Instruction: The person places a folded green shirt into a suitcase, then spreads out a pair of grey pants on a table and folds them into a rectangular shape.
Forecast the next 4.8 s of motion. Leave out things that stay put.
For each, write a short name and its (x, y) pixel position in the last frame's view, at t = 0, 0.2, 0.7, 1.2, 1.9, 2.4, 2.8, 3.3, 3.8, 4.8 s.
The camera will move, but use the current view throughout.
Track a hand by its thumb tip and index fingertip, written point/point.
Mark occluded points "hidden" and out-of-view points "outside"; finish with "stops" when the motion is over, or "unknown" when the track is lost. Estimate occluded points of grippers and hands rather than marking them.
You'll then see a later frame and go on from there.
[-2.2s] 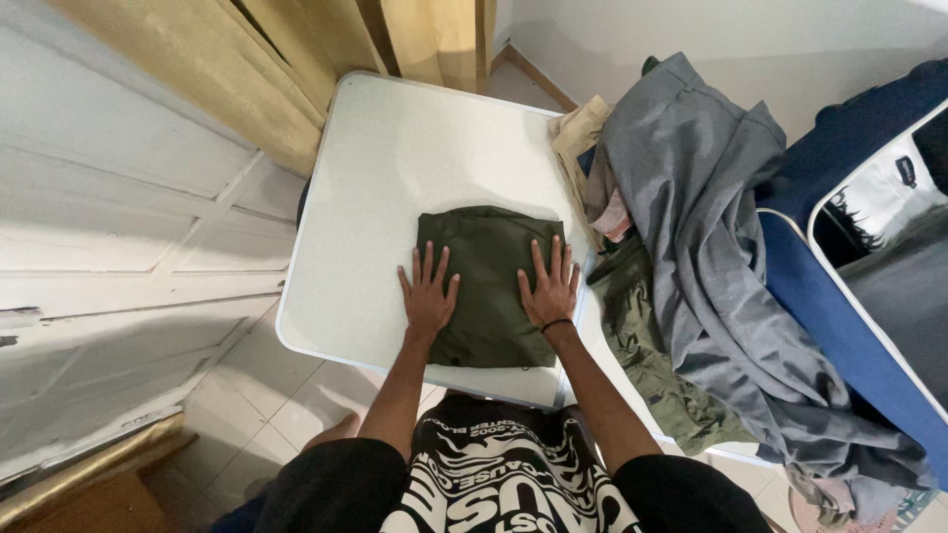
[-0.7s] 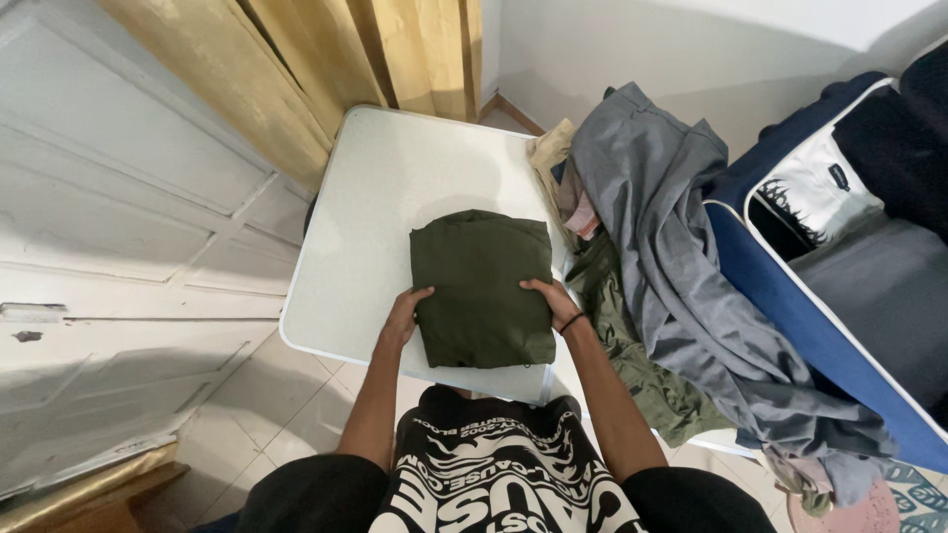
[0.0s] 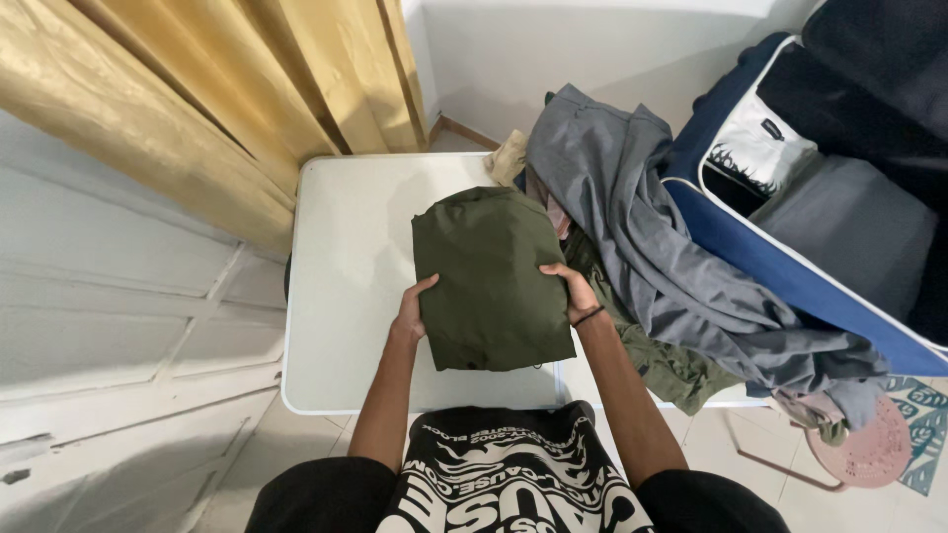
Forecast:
folded olive green shirt: (492, 281) (507, 274) (573, 261) (691, 240) (799, 230) (898, 224) (918, 229) (836, 243) (846, 252) (846, 252)
left hand: (435, 274)/(452, 274) (449, 263)/(466, 264) (512, 244)/(533, 243) (631, 225)/(637, 225) (728, 214)/(715, 215) (822, 200)/(813, 192) (860, 204)/(842, 169) (799, 225)/(795, 187) (870, 219)/(902, 178) (870, 228)/(887, 200)
right hand: (547, 269)/(533, 266) (565, 267)/(548, 262) (635, 262)/(613, 255) (771, 242)/(739, 234) (899, 235)/(850, 232) outside outside (873, 269)/(900, 268) (897, 239)/(937, 214) (880, 230)/(904, 216)

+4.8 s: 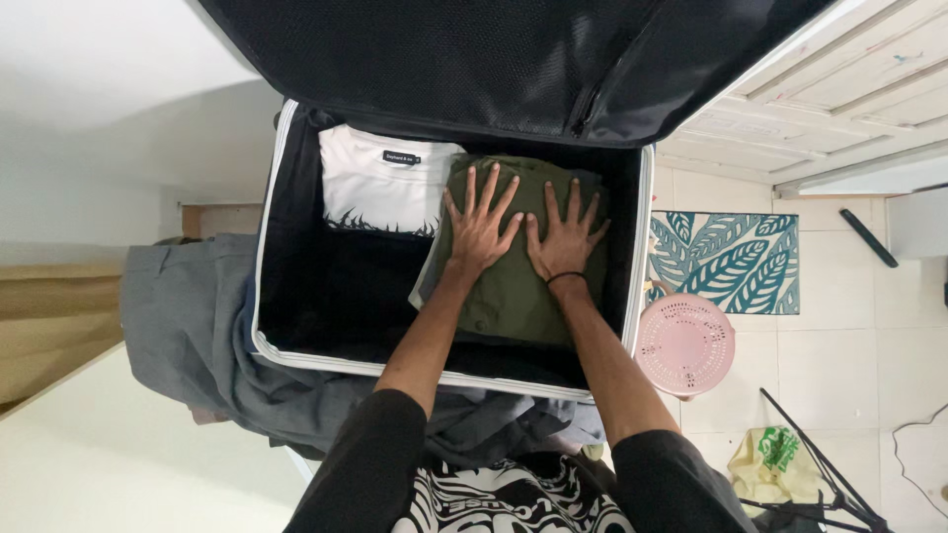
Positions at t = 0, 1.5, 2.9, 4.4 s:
left hand: (521, 217)/(517, 179) (514, 227)/(509, 176) (491, 216)/(483, 179) (467, 296)/(462, 217)
right hand: (528, 217)/(547, 183) (517, 208)/(534, 168) (512, 200)/(523, 168) (470, 211)/(472, 173)

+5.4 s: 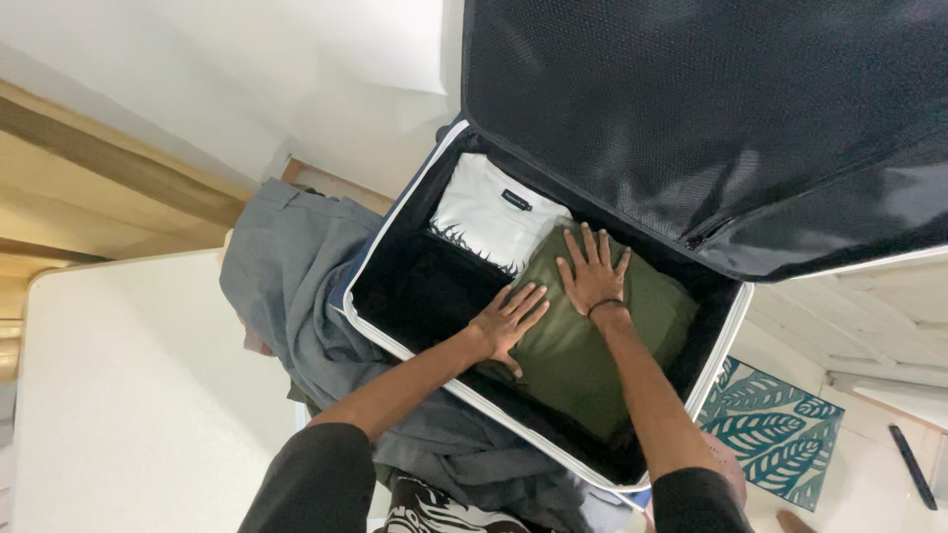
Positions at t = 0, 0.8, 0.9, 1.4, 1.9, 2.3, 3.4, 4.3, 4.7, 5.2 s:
left hand: (517, 378)/(546, 303) (586, 304)/(593, 265) (581, 298)/(583, 256) (555, 367)/(585, 316) (540, 343)/(564, 307) (614, 282)/(623, 246) (549, 377)/(594, 313) (562, 357)/(587, 300) (549, 361)/(570, 297) (511, 366)/(551, 298)
right hand: (560, 260)/(569, 230) (635, 280)/(658, 261) (649, 279)/(675, 261) (609, 296)/(628, 265) (653, 290)/(689, 273) (628, 281)/(647, 254) (588, 387)/(613, 301) (613, 327)/(637, 284) (590, 338)/(639, 282) (588, 413)/(595, 323)

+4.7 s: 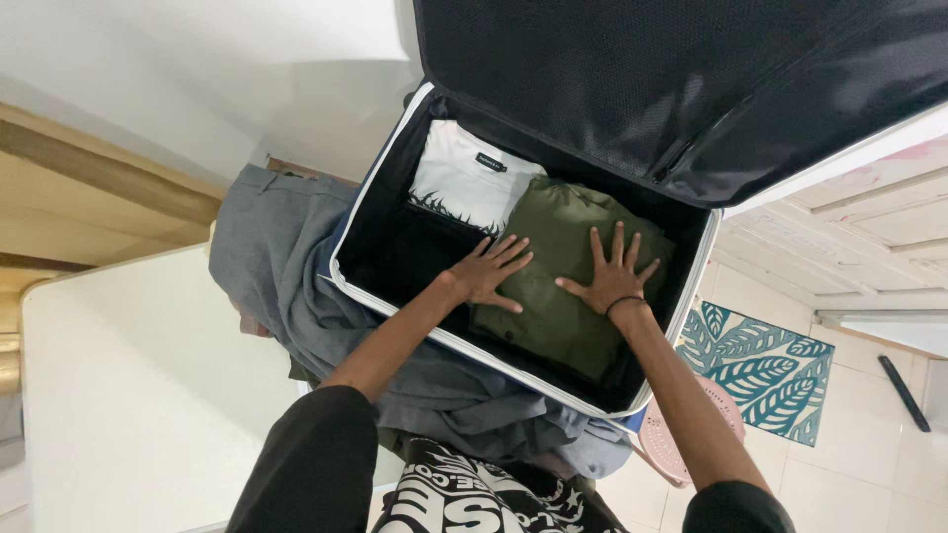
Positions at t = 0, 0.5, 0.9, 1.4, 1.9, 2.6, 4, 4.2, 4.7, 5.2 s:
grey pants: (407, 382) (407, 382) (407, 382) (407, 382) (407, 382) (407, 382) (407, 382) (381, 339) (362, 349) (350, 361)
left hand: (519, 315)/(532, 253) (485, 326)/(514, 257) (485, 279)/(469, 258) (486, 289)/(475, 279) (557, 236)/(567, 202) (524, 232)/(518, 195) (339, 275)/(311, 254) (343, 289)/(329, 278) (332, 297)/(314, 282) (284, 319)/(295, 298)
right hand: (554, 287)/(592, 229) (562, 359)/(557, 273) (533, 313)/(546, 258) (547, 263)/(558, 227) (585, 230)/(610, 204) (589, 233)/(614, 209) (376, 319)/(384, 289) (383, 339)/(388, 301) (365, 379)/(353, 373) (351, 325)/(359, 293)

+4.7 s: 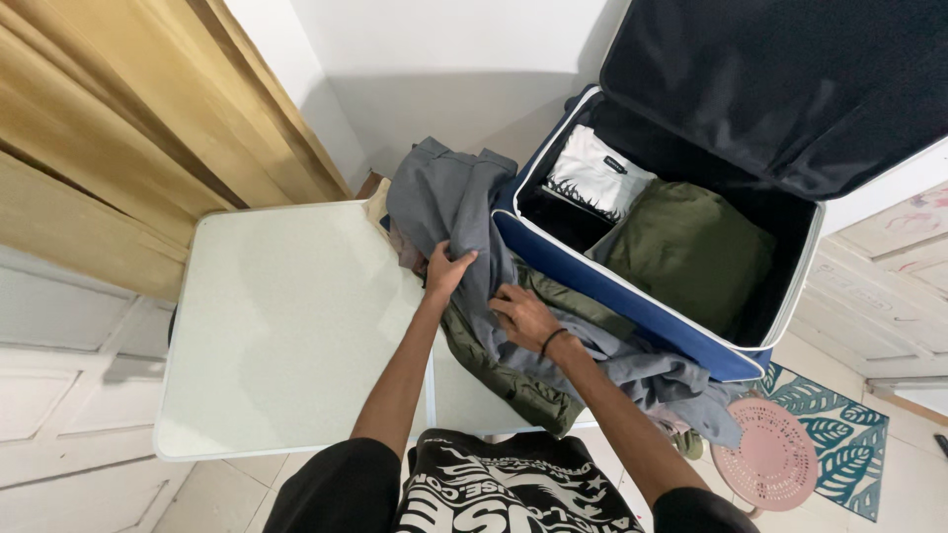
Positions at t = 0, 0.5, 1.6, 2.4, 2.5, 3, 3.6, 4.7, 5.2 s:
grey pants: (501, 293) (498, 296) (433, 335) (352, 346) (351, 349) (327, 349) (308, 337) (318, 343) (317, 347)
left hand: (473, 251)/(451, 241) (444, 255)/(449, 243) (289, 240)/(303, 235) (200, 313)/(199, 304) (196, 320)/(189, 312) (204, 314)/(160, 290) (160, 298)/(153, 304) (227, 350)/(225, 320) (293, 367)/(290, 361)
right hand: (503, 316)/(493, 310) (501, 267)/(509, 245) (340, 270)/(346, 251) (305, 362)/(336, 326) (301, 365)/(336, 332) (295, 366)/(306, 357) (318, 341)/(334, 304) (357, 363)/(373, 366) (363, 407)/(379, 409)

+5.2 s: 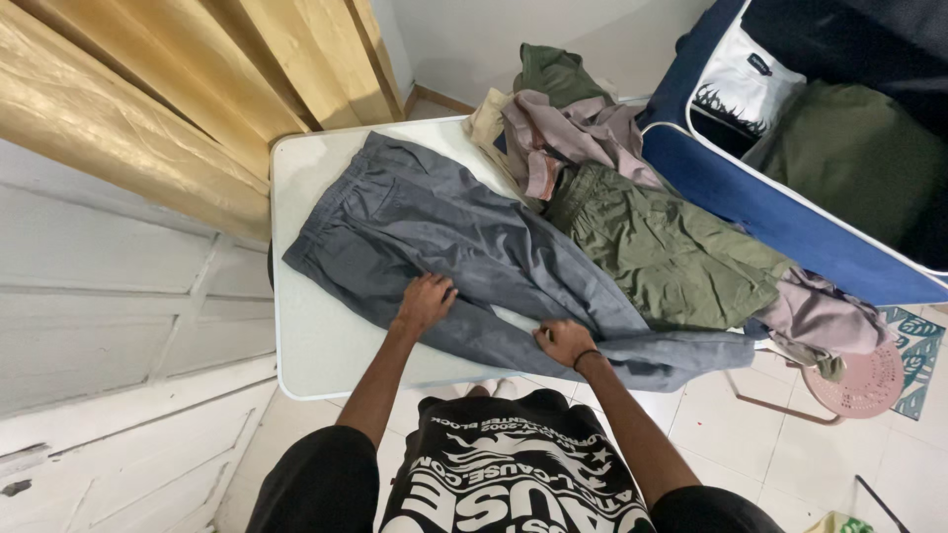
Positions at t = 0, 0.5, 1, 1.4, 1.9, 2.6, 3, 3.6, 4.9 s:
grey pants: (486, 272) (473, 267) (464, 259) (455, 257) (452, 254) (436, 266) (432, 258) stops
left hand: (454, 292)/(447, 285) (449, 330)/(449, 292) (436, 305)/(433, 279) (423, 267)/(418, 242) (395, 200)/(387, 172) (367, 142)/(369, 152) (370, 157)/(347, 127) (395, 216)/(382, 182) (472, 274)/(470, 248)
right hand: (535, 332)/(544, 334) (572, 337)/(580, 309) (573, 319)/(585, 294) (557, 304)/(572, 296) (512, 255)/(512, 239) (511, 214)/(516, 211) (486, 231)/(508, 198) (509, 234)/(516, 213) (612, 314)/(634, 285)

